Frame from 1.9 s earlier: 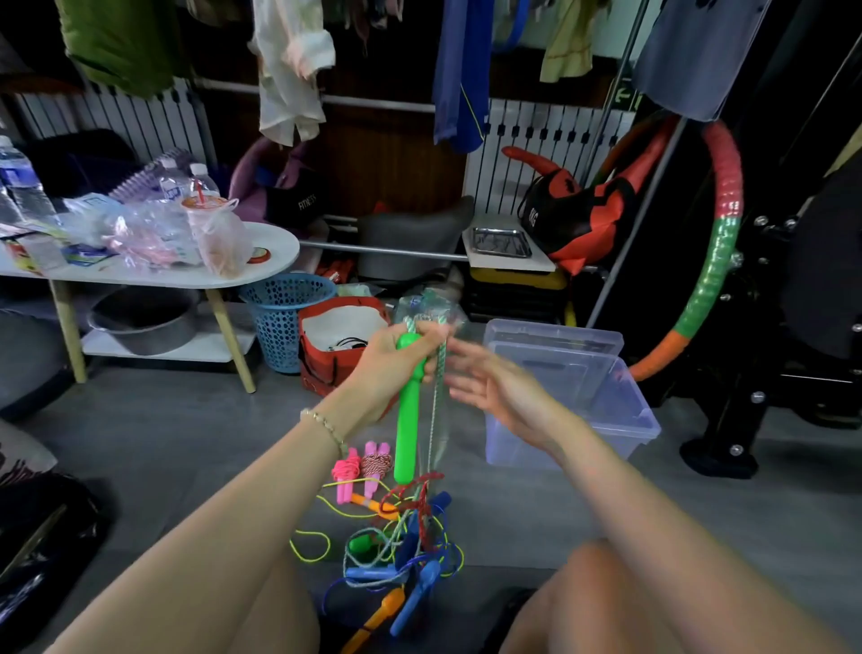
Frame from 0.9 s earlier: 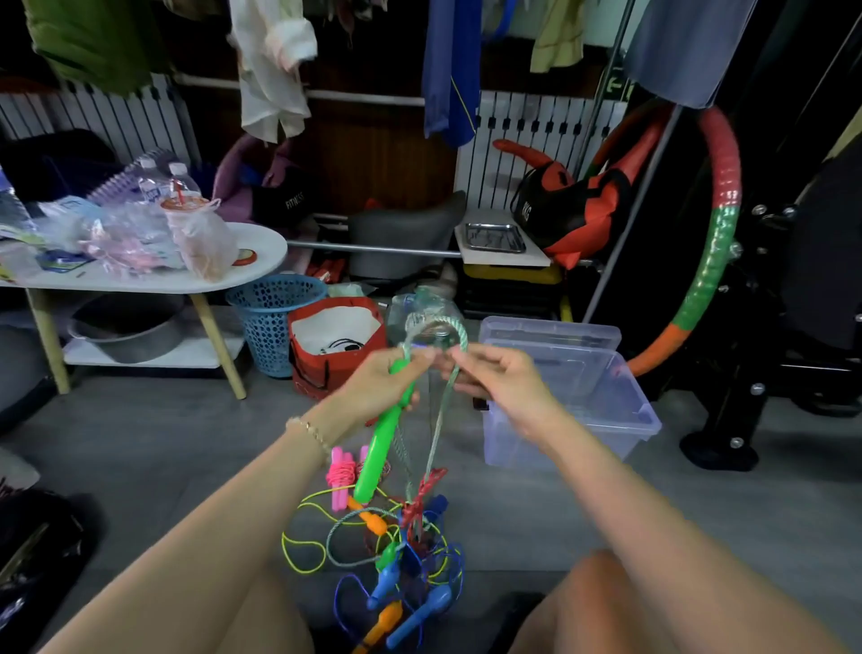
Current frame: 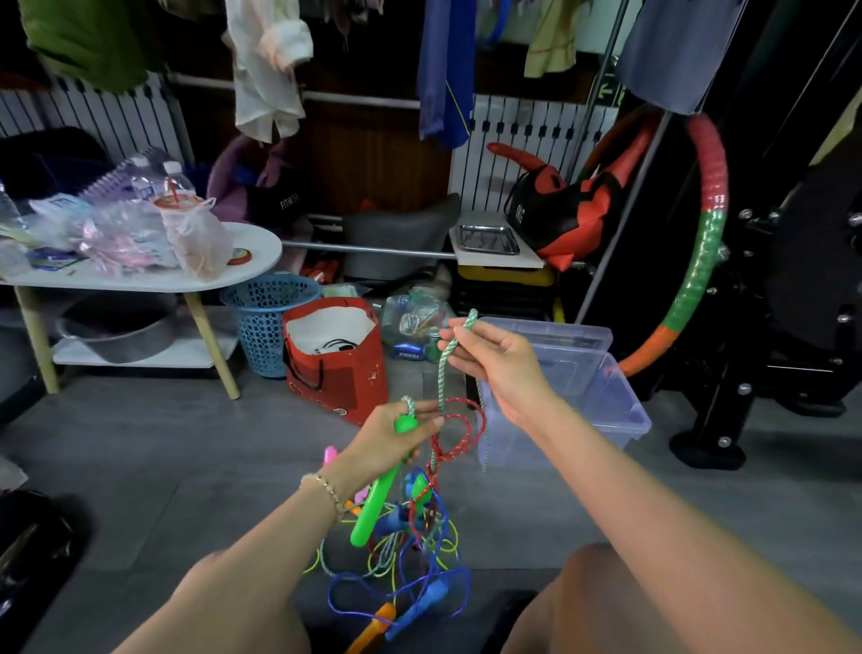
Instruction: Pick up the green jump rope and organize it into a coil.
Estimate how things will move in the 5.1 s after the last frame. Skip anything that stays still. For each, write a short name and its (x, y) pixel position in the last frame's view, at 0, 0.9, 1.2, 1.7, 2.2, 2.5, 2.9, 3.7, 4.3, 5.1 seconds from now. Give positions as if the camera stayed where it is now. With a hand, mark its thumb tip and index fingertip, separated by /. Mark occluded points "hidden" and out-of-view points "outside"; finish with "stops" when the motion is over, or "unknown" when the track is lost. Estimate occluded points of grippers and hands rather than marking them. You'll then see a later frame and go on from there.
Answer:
green jump rope: (399, 452) (391, 441) (398, 451) (395, 446) (398, 458) (398, 467) (370, 450) (366, 523) (370, 530) (362, 478)
red patterned jump rope: (442, 456) (432, 464) (427, 473) (448, 468) (445, 487) (418, 572) stops
left hand: (441, 421)/(445, 408) (411, 371)/(419, 378) (419, 369)/(429, 377) (438, 422)/(436, 411) (428, 414)/(430, 419) (426, 423)/(433, 420) (385, 400)/(389, 405) (388, 495)/(380, 494) (382, 497)/(378, 500) (395, 437)/(396, 439)
right hand: (456, 331)/(446, 325) (452, 414)/(452, 413) (415, 441)/(412, 437) (449, 388)/(446, 395) (446, 396)/(452, 403) (442, 403)/(422, 407) (439, 418)/(429, 442) (431, 491)/(431, 499) (397, 496)/(393, 507) (407, 399)/(400, 404)

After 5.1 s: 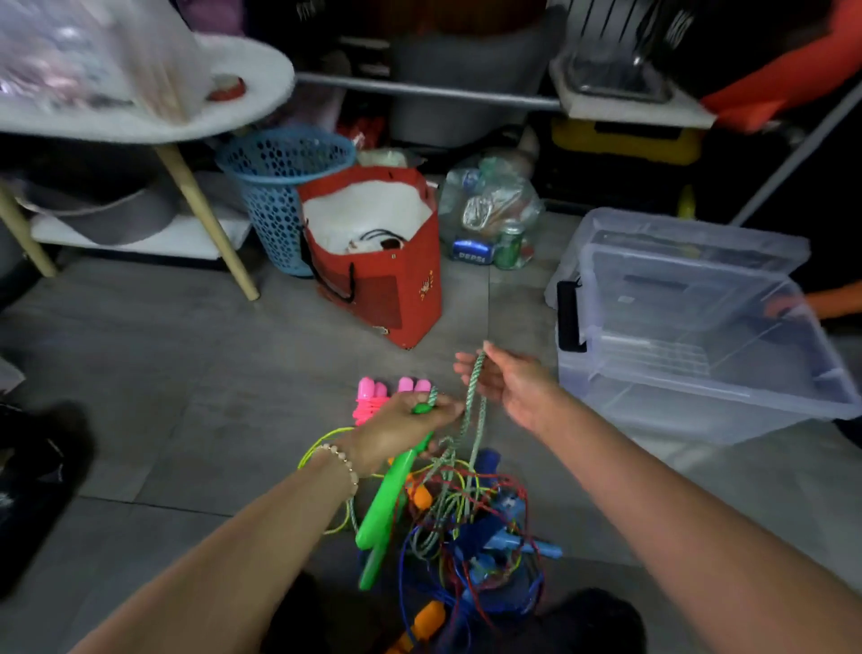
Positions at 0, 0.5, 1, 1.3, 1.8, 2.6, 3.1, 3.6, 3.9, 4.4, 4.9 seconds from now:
green jump rope: (404, 469) (430, 489) outside outside outside outside hidden outside hidden outside outside
left hand: (459, 408)/(462, 414) (523, 314)/(541, 333) outside (637, 441)/(674, 460) (762, 377)/(813, 400) (742, 557)/(806, 556) unknown
right hand: (481, 344)/(470, 354) (604, 375)/(569, 395) unknown

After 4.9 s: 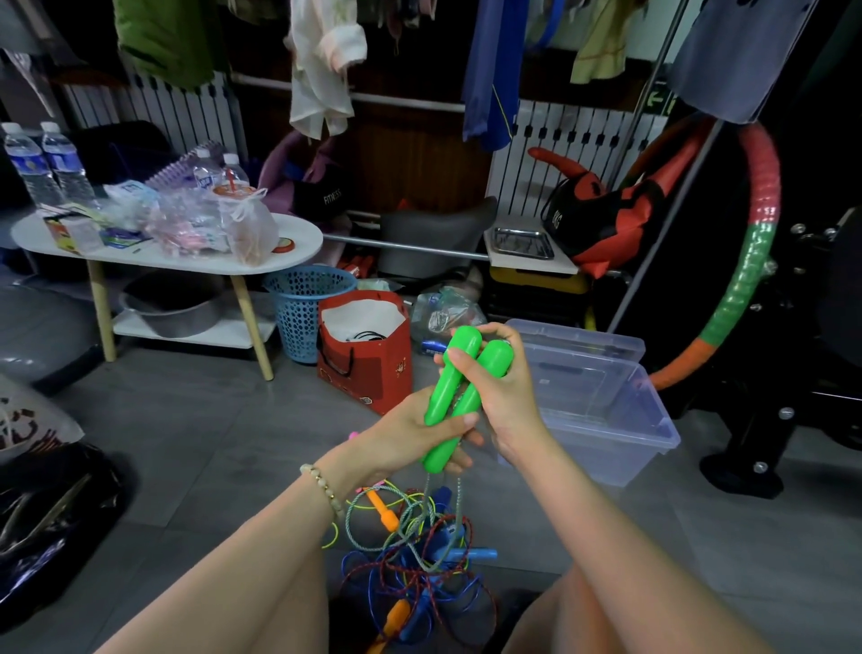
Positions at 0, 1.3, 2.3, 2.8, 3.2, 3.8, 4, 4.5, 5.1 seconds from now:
green jump rope: (458, 391) (454, 412) (440, 389) (496, 428) (563, 472) (597, 450) (585, 440) (604, 499) (605, 491)
left hand: (477, 416)/(477, 406) (452, 436)/(423, 427) (450, 383)/(444, 390) (507, 438)/(492, 427) (569, 485)/(543, 452) (608, 433)/(592, 447) (589, 429)/(581, 416) (614, 526)/(588, 492) (621, 490)/(599, 498)
right hand: (448, 353)/(475, 333) (437, 385)/(439, 381) (461, 380)/(443, 399) (519, 451)/(522, 468) (553, 461)/(567, 465) (671, 428)/(591, 450) (603, 472)/(589, 487) (605, 492)/(616, 514) (644, 429)/(584, 455)

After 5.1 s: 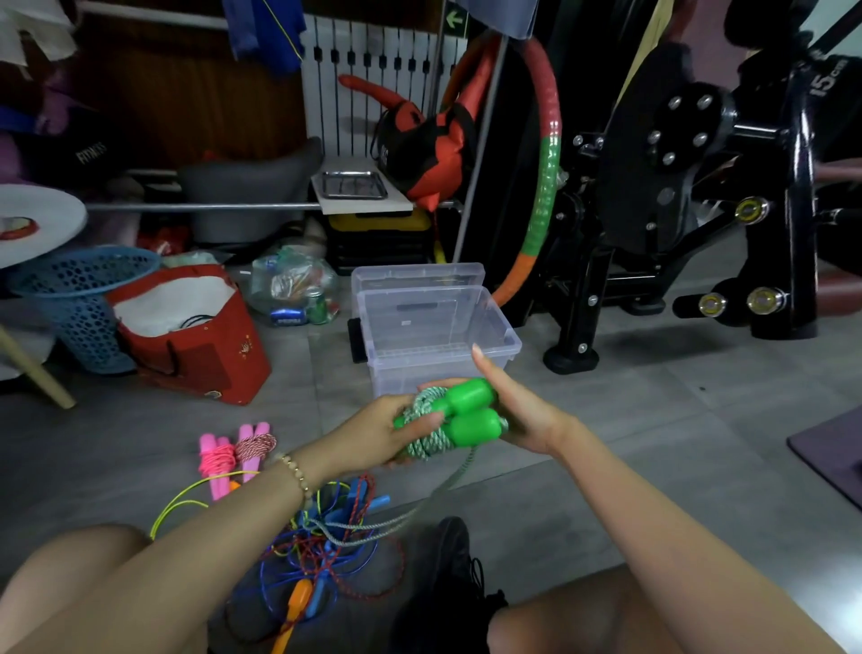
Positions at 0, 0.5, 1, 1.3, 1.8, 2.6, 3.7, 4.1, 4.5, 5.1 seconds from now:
green jump rope: (442, 418) (438, 386) (456, 419) (471, 447) (461, 418) (457, 416) (449, 386) (460, 426) (479, 469) (470, 429)
left hand: (450, 415)/(441, 426) (439, 371)/(435, 369) (473, 439)/(448, 414) (491, 444)/(485, 421) (465, 397)/(455, 421) (471, 426)/(456, 397) (446, 367)/(447, 379) (456, 403)/(456, 400) (498, 462)/(482, 441) (464, 386)/(473, 460)
right hand: (465, 349)/(422, 390) (460, 384)/(457, 415) (462, 418)/(474, 431) (465, 411)/(485, 405) (517, 352)/(441, 388) (479, 413)/(477, 415) (487, 397)/(468, 423) (468, 410)/(476, 418) (445, 412)/(458, 424) (485, 385)/(489, 391)

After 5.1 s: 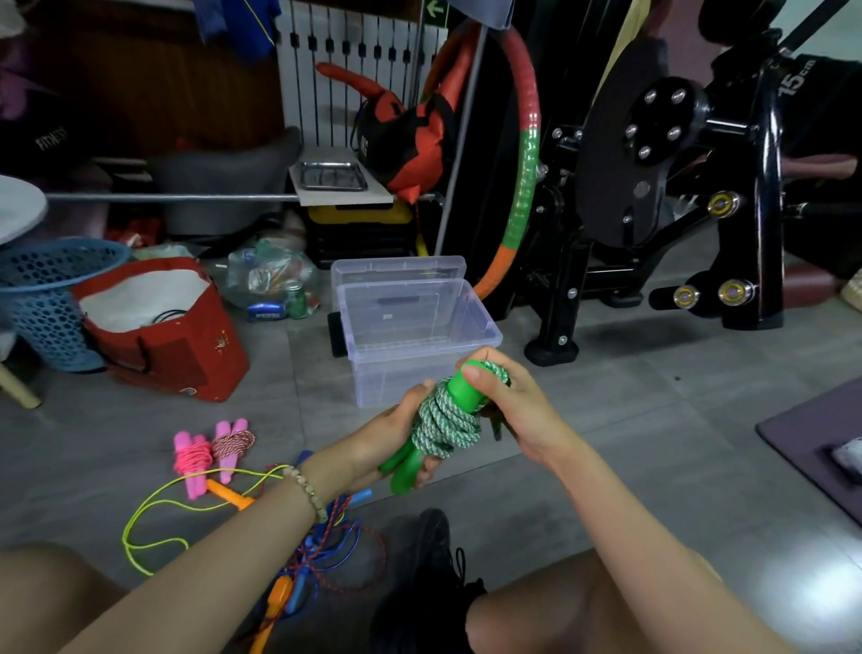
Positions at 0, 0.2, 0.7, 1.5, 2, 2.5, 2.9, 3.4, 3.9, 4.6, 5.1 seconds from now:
green jump rope: (444, 421) (453, 414) (424, 403) (421, 415) (414, 415) (414, 413) (410, 430) (409, 426) (406, 422) (392, 407) (398, 405)
left hand: (439, 378)/(448, 452) (445, 361)/(466, 387) (429, 374)/(436, 403) (418, 387)/(424, 401) (409, 382)/(412, 405) (408, 381)/(411, 410) (419, 388)/(414, 416) (417, 387)/(409, 414) (397, 375)/(408, 421) (398, 370)/(405, 405) (384, 372)/(396, 387)
right hand: (459, 376)/(464, 382) (463, 368)/(482, 386) (467, 396)/(455, 393) (433, 393)/(429, 385) (431, 389)/(437, 391) (409, 427)/(419, 400) (415, 434)/(418, 421) (407, 439)/(421, 416) (408, 420)/(414, 406) (406, 412)/(411, 417) (411, 371)/(414, 374)

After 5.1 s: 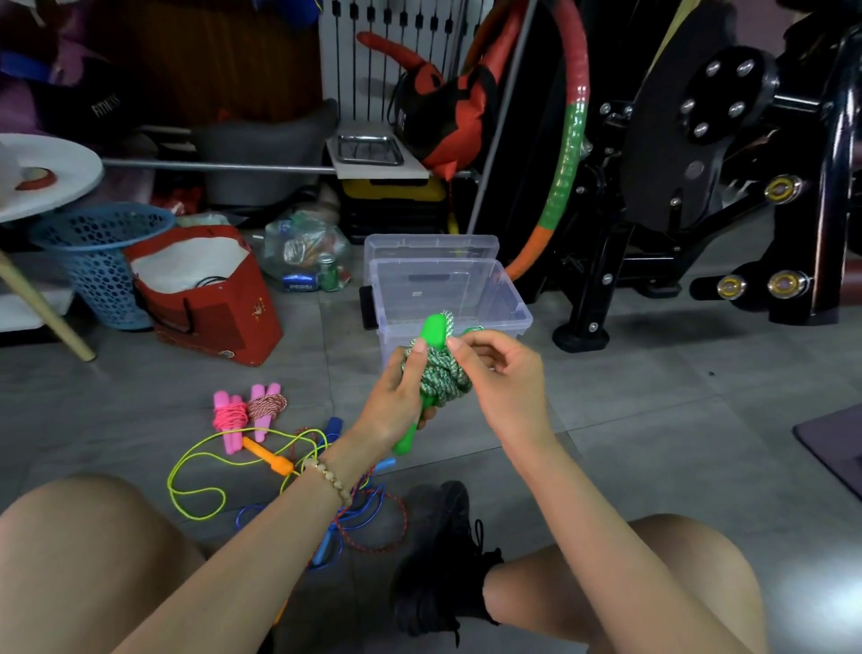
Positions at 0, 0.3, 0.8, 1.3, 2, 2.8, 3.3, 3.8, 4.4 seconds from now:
green jump rope: (435, 371) (425, 368) (443, 381) (442, 383) (442, 381) (427, 398) (427, 406) (421, 409) (436, 389)
left hand: (423, 339)/(432, 354) (415, 335)/(421, 357) (457, 353)/(443, 377) (443, 350)/(434, 373) (439, 355)/(435, 367) (434, 370)/(426, 383) (443, 402)/(429, 397) (436, 408)/(428, 407) (429, 365)/(438, 395)
right hand: (450, 338)/(454, 341) (426, 359)/(430, 346) (455, 374)/(458, 371) (450, 375)/(451, 373) (461, 362)/(455, 358) (436, 390)/(442, 389) (444, 392)/(440, 389) (435, 404)/(428, 400) (440, 383)/(451, 369)

